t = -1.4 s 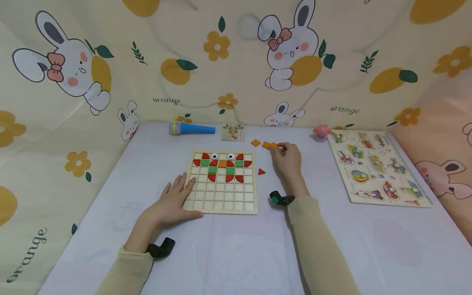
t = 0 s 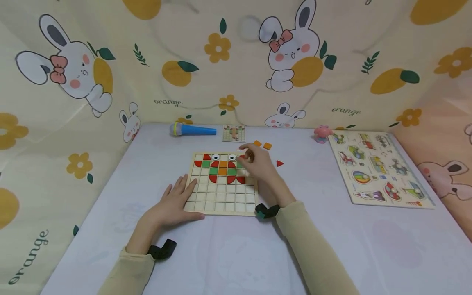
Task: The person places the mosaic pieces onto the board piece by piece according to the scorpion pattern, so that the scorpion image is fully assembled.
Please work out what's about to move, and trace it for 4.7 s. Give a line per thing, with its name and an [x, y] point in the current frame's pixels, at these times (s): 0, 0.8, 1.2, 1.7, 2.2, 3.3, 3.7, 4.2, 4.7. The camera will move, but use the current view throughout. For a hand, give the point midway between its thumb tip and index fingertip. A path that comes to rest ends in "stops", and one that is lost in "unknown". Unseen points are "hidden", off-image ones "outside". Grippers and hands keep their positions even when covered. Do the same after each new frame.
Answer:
orange square tile: [267, 146] [267, 146] [273, 145] [266, 143] [218, 175] [223, 158] [223, 161] [223, 161] [239, 149]
right hand: [244, 154] [272, 147] [277, 147] [269, 147] [224, 175] [228, 159] [227, 162] [228, 161] [241, 151]

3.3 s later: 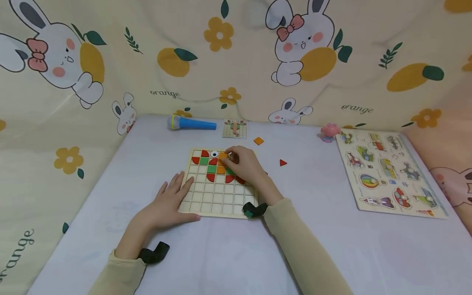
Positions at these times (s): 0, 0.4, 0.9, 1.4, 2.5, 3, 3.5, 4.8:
orange square tile: [223, 157] [223, 160] [223, 159] [239, 147] [217, 183] [217, 181] stops
right hand: [228, 157] [227, 160] [228, 159] [242, 149] [222, 185] [223, 181] [227, 179] [266, 142]

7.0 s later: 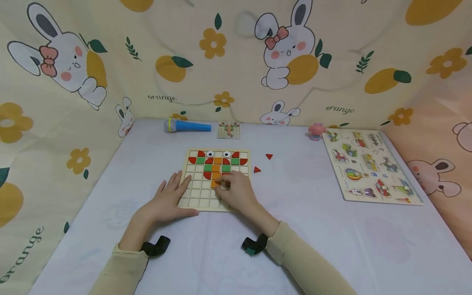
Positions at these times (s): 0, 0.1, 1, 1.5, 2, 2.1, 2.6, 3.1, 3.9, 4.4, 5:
red triangle tile: [269, 156] [269, 156] [270, 157] [271, 159] [261, 157] [252, 159] [219, 193] [218, 197] [218, 196] [217, 197] [218, 200]
right hand: [220, 184] [221, 182] [274, 158] [272, 159] [260, 157] [250, 161] [220, 193] [221, 194] [220, 195] [219, 196] [219, 199]

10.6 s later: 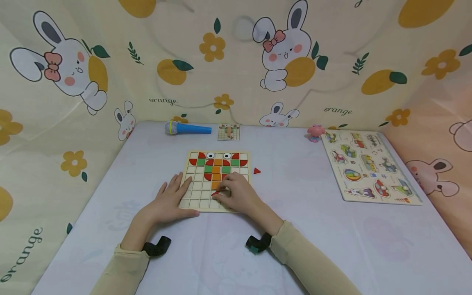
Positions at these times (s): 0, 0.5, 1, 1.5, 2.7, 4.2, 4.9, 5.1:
red triangle tile: [257, 170] [257, 170] [257, 170] [257, 170] [257, 170] [254, 168] [227, 193] [227, 193]
right hand: [219, 195] [217, 195] [219, 193] [222, 191] [276, 171] [255, 171] [229, 194] [229, 194]

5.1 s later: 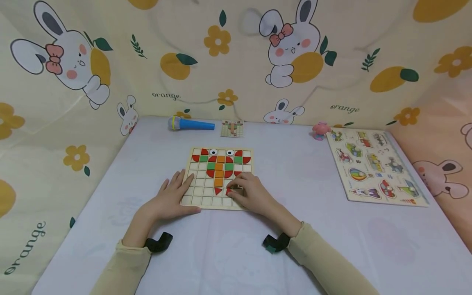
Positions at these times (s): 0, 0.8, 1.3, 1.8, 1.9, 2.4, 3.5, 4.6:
right hand: [232, 192] [231, 195] [231, 196] [230, 202] stops

